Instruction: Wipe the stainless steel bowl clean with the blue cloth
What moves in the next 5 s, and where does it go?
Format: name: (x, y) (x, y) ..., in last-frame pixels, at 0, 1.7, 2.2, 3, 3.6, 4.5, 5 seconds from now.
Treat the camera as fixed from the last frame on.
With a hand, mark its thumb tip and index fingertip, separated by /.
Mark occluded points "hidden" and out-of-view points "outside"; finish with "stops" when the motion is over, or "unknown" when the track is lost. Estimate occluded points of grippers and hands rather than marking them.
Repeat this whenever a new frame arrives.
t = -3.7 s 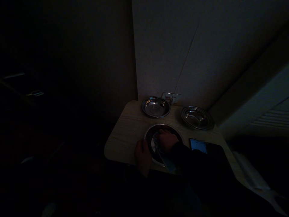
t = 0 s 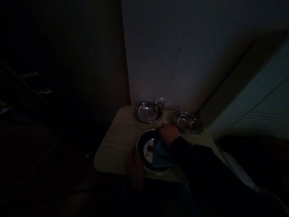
blue cloth: (163, 152) (154, 147) (160, 149) (154, 153) (154, 149) (158, 149) (160, 145)
left hand: (136, 149)/(138, 147) (126, 147)/(133, 147) (133, 152)/(136, 152) (138, 146)/(140, 145) stops
right hand: (160, 131)/(159, 131) (136, 159)/(131, 158) (152, 156)/(145, 153) (149, 158)/(146, 159) (152, 148)/(149, 142) (153, 161)/(149, 161) (150, 155)/(148, 157)

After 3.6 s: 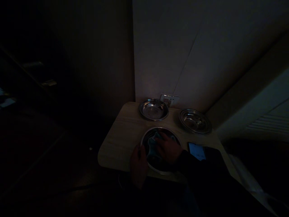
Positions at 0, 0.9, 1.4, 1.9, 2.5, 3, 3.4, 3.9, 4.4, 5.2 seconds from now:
stainless steel bowl with label: (161, 150) (162, 150) (161, 148) (161, 147) (160, 145) (155, 144) (157, 145) (159, 145) stops
blue cloth: (158, 148) (163, 148) (165, 144) (164, 142) (159, 143) (152, 148) (165, 155) (165, 153) (168, 152) (172, 152)
left hand: (143, 145)/(144, 143) (143, 145)/(146, 144) (142, 145)/(146, 144) (143, 145)/(146, 144) (141, 145)/(145, 143) (136, 146)/(139, 144) (138, 146)/(138, 142) (141, 150)/(141, 145) (140, 148)/(141, 144) (142, 150)/(141, 145)
right hand: (156, 147)/(154, 141) (157, 160)/(153, 160) (154, 154)/(152, 155) (155, 150)/(152, 151) (151, 143)/(145, 141) (147, 155)/(142, 155) (152, 168)/(146, 160) (146, 155)/(142, 147) (151, 158)/(148, 156) (156, 158)/(154, 160)

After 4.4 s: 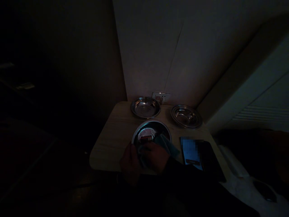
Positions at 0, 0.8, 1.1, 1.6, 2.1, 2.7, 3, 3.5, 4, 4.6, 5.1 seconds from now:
blue cloth: (160, 148) (165, 147) (166, 149) (165, 154) (165, 155) (159, 159) (163, 156) (164, 156) (166, 157) (169, 156) (169, 158)
left hand: (132, 147)/(134, 142) (134, 148)/(134, 144) (132, 148)/(131, 142) (131, 146)/(131, 140) (132, 136)/(134, 133) (128, 147)/(130, 142) (128, 145)/(130, 141) (129, 145)/(131, 141) (131, 144)/(133, 140) (136, 140)/(139, 137) (139, 137)/(141, 135)
right hand: (144, 156)/(141, 154) (149, 154)/(147, 157) (150, 153)/(147, 154) (149, 164)/(143, 155) (146, 170)/(142, 157) (139, 165)/(138, 154) (149, 167)/(146, 157) (147, 169)/(145, 157) (152, 171)/(149, 156) (153, 174)/(151, 157) (154, 173)/(152, 155)

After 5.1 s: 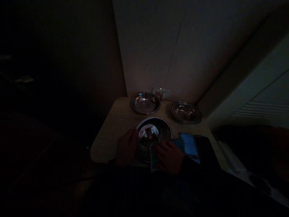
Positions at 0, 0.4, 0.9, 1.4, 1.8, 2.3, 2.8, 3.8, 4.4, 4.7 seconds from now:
blue cloth: (167, 153) (156, 153) (164, 150) (164, 153) (153, 158) (161, 153) (164, 152) (161, 157) (159, 153) (155, 148)
left hand: (138, 132)/(140, 130) (134, 133)/(137, 132) (133, 134)/(135, 130) (134, 134)/(136, 131) (135, 134)/(138, 133) (136, 137)/(139, 136) (134, 134)/(137, 134) (133, 136)/(136, 135) (135, 135)/(138, 137) (136, 135)/(139, 136)
right hand: (153, 167)/(151, 150) (137, 159)/(140, 146) (150, 166)/(148, 150) (151, 168)/(149, 151) (137, 168)/(138, 150) (144, 160)/(146, 149) (149, 169)/(150, 153) (146, 166)/(146, 152) (146, 153)/(146, 147) (143, 145)/(141, 137)

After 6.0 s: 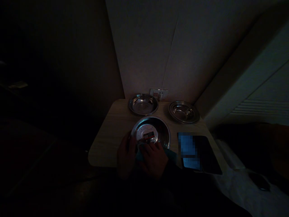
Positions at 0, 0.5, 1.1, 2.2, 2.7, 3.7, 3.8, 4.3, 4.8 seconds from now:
blue cloth: (154, 155) (162, 153) (159, 155) (158, 153) (162, 152) (166, 153) (156, 157) (156, 157) (146, 162)
left hand: (133, 138)/(134, 133) (133, 139)/(134, 135) (132, 138)/(137, 140) (129, 139)/(133, 139) (130, 139)/(133, 139) (131, 139)/(135, 139) (130, 140)/(134, 140) (131, 135)/(136, 138) (133, 131)/(135, 132)
right hand: (137, 163)/(139, 147) (148, 161)/(150, 153) (144, 160)/(146, 155) (147, 154)/(148, 150) (150, 153)/(153, 151) (151, 158)/(154, 155) (144, 159)/(145, 156) (145, 161)/(144, 155) (142, 171)/(140, 153)

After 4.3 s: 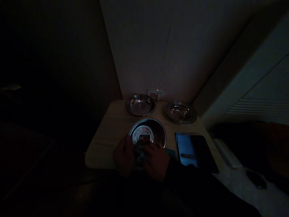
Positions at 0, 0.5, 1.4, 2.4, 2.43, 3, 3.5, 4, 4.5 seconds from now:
blue cloth: (154, 157) (144, 162) (145, 161) (152, 159) (151, 160) (149, 166) (153, 169) (157, 165) (142, 160)
left hand: (128, 136)/(133, 138) (129, 132)/(132, 133) (128, 136)/(131, 136) (127, 138)/(128, 136) (126, 138)/(128, 136) (132, 139)/(134, 137) (130, 133)/(132, 132) (130, 134)/(133, 133) (130, 130)/(133, 133)
right hand: (142, 162)/(142, 155) (139, 171)/(137, 153) (140, 161)/(143, 156) (146, 161)/(149, 158) (144, 161)/(147, 159) (143, 158)/(145, 157) (145, 158)/(148, 157) (149, 153)/(152, 153) (141, 167)/(145, 157)

